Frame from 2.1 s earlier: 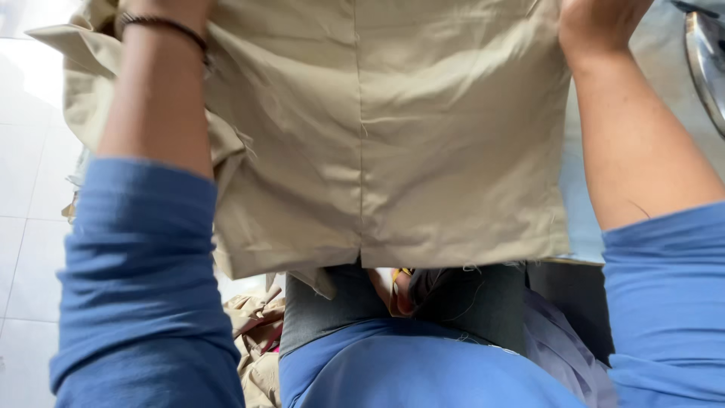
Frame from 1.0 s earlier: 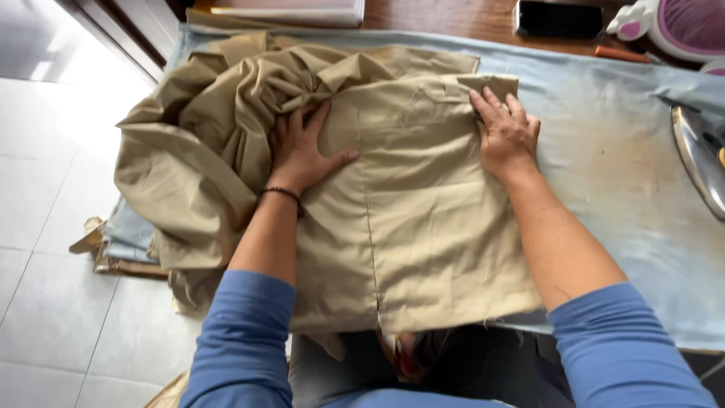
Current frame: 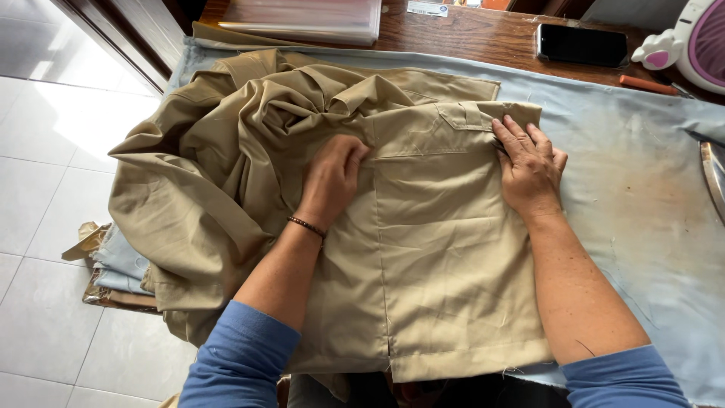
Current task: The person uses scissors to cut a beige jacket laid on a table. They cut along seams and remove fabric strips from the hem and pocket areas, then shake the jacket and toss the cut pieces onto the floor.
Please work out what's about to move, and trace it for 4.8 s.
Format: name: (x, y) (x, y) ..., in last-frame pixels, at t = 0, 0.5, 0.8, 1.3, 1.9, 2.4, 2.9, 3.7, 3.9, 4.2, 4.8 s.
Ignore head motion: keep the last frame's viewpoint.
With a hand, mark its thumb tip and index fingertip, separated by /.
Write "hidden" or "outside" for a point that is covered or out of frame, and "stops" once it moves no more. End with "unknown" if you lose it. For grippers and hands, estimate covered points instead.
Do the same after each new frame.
small black thread scissors: hidden hidden hidden hidden (485, 196) (538, 195) outside (711, 358) outside (640, 362) (686, 375)
left hand: (363, 148)/(362, 149) (435, 126)/(426, 125) (370, 124)/(374, 140) outside (381, 232)/(374, 232) (344, 248)/(348, 258) (399, 315)/(399, 281) (388, 375)/(457, 352) (401, 386)/(458, 352) (418, 405)/(456, 352) (567, 387)/(579, 377)
right hand: (500, 151)/(496, 124) (501, 152)/(499, 122) (500, 154)/(498, 125) (513, 156)/(509, 136) (484, 197)/(483, 191) (519, 194)/(510, 185) outside (698, 351)/(705, 360) outside (624, 356)/(636, 350) (653, 359)/(670, 354)

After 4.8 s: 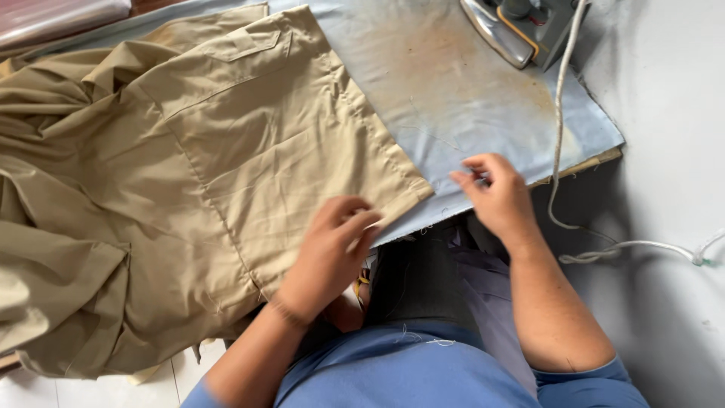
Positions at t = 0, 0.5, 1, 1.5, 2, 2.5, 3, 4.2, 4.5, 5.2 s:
beige jacket: (170, 193) (169, 192) (167, 195) (165, 197) (168, 196) (170, 196) (172, 195) (170, 194) (169, 194) (186, 198)
small black thread scissors: (478, 176) (442, 175) (398, 182) (391, 182) (405, 193) (415, 197) (420, 206) (415, 204) (425, 196) (439, 172)
left hand: (378, 230)/(378, 216) (385, 183)/(389, 180) (373, 192)/(380, 176) (372, 194)/(377, 178) (390, 197)/(384, 185) (387, 202)/(389, 192) (382, 211)/(394, 201) (381, 213)/(396, 212) (385, 214)/(397, 211) (274, 343)/(276, 335)
right hand: (453, 177)/(465, 167) (436, 179)/(433, 162) (393, 188)/(397, 170) (392, 187)/(395, 176) (400, 198)/(403, 184) (410, 198)/(414, 190) (419, 212)/(424, 198) (414, 208)/(417, 201) (414, 201)/(418, 191) (425, 171)/(435, 168)

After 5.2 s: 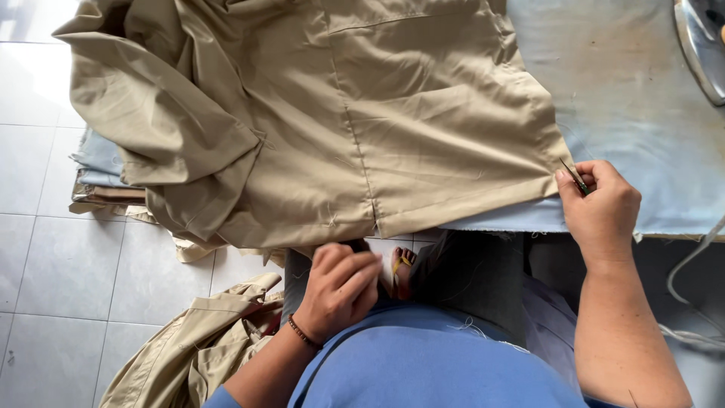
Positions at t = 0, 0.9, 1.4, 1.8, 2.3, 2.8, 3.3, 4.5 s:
beige jacket: (312, 113) (306, 116) (307, 117) (312, 113) (301, 118) (301, 119) (300, 119) (289, 125)
small black thread scissors: (577, 179) (575, 175) (576, 175) (573, 173) (416, 234) (359, 211) (392, 142) (408, 220)
left hand: (374, 271)/(380, 265) (372, 225)/(371, 216) (375, 214)/(371, 215) (336, 250)/(332, 262) (308, 234)/(287, 241) (310, 235)/(304, 229) (306, 236)/(301, 232) (353, 193)/(350, 180)
right hand: (562, 173)/(573, 173) (562, 169)/(575, 173) (562, 169)/(573, 175) (561, 170)/(574, 174) (397, 219)/(394, 206) (326, 213)/(327, 216) (363, 155)/(370, 160) (391, 243)/(385, 232)

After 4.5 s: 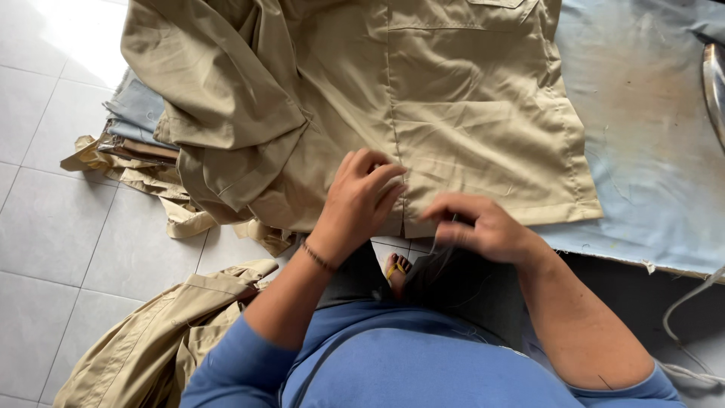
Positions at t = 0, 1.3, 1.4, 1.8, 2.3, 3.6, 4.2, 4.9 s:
beige jacket: (353, 108) (352, 103) (353, 103) (353, 104) (351, 103) (367, 108) (392, 105) (398, 93)
small black thread scissors: (453, 219) (423, 192) (424, 192) (427, 190) (416, 143) (584, 117) (461, 81) (495, 107)
left hand: (403, 184)/(403, 172) (392, 147)/(388, 143) (399, 147)/(393, 143) (401, 134)/(389, 137) (397, 128)/(387, 131) (178, 213)/(186, 200) (328, 86)/(306, 36) (368, 174)/(366, 134)
right hand: (434, 239)/(427, 227) (413, 194)/(420, 184) (413, 194)/(419, 184) (415, 191)/(421, 180) (407, 144)/(414, 139) (556, 116)/(579, 102) (468, 75)/(444, 54) (475, 245)/(441, 234)

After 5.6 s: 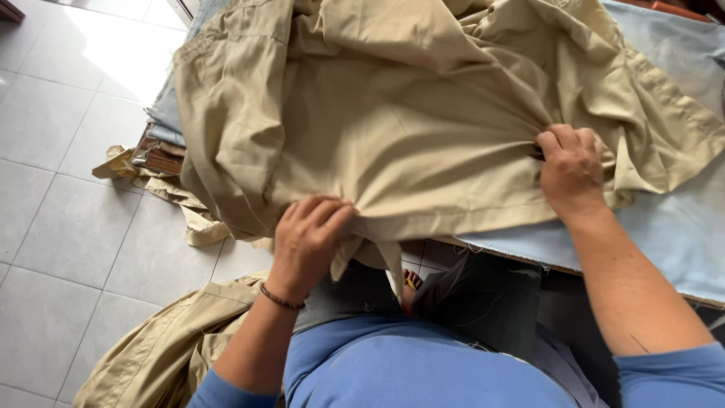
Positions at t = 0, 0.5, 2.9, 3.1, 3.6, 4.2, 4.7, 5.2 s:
beige jacket: (413, 125) (470, 160) (496, 133) (494, 123) (498, 134) (498, 134) (502, 141) (505, 140)
small black thread scissors: (538, 154) (633, 156) hidden (491, 251) (624, 266) (554, 199) (457, 221) (454, 208)
left hand: (359, 222)/(355, 212) (377, 226)/(385, 216) unknown
right hand: (553, 150)/(542, 144) (629, 166)/(611, 143) (587, 72)/(573, 55) (490, 211)/(457, 210) (585, 267)/(577, 257) (527, 194)/(530, 188) (432, 219)/(434, 220) (434, 200)/(434, 205)

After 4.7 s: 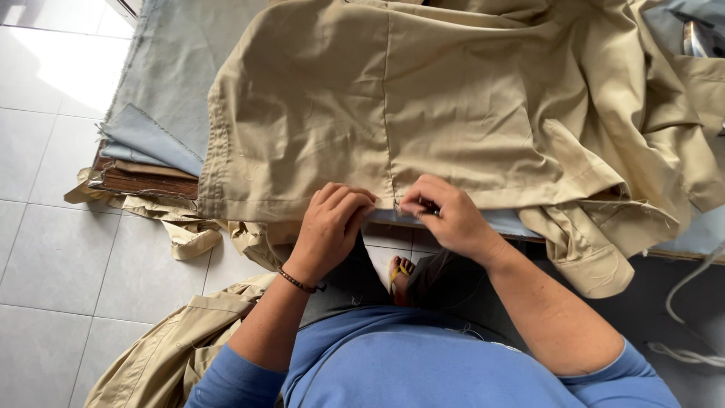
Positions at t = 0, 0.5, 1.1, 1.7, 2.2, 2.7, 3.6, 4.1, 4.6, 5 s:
small black thread scissors: (426, 206) (421, 194) (424, 174) (407, 203) (396, 206) (396, 206) (437, 229) (432, 212) (453, 229) (438, 208)
left hand: (372, 208)/(372, 208) (395, 208)/(386, 203) (380, 206)/(379, 204) (377, 197)/(372, 194) (378, 195)/(369, 195) (378, 195)/(370, 196) (381, 239)/(362, 247) (380, 228)/(379, 228) (394, 239)/(402, 234) (404, 240)/(398, 230)
right hand: (401, 207)/(403, 208) (399, 188)/(400, 194) (399, 186)/(397, 167) (397, 207)/(405, 201) (390, 207)/(400, 201) (388, 207)/(397, 203) (412, 235)/(422, 218) (406, 212)/(409, 213) (421, 225)/(423, 230) (425, 209)/(424, 190)

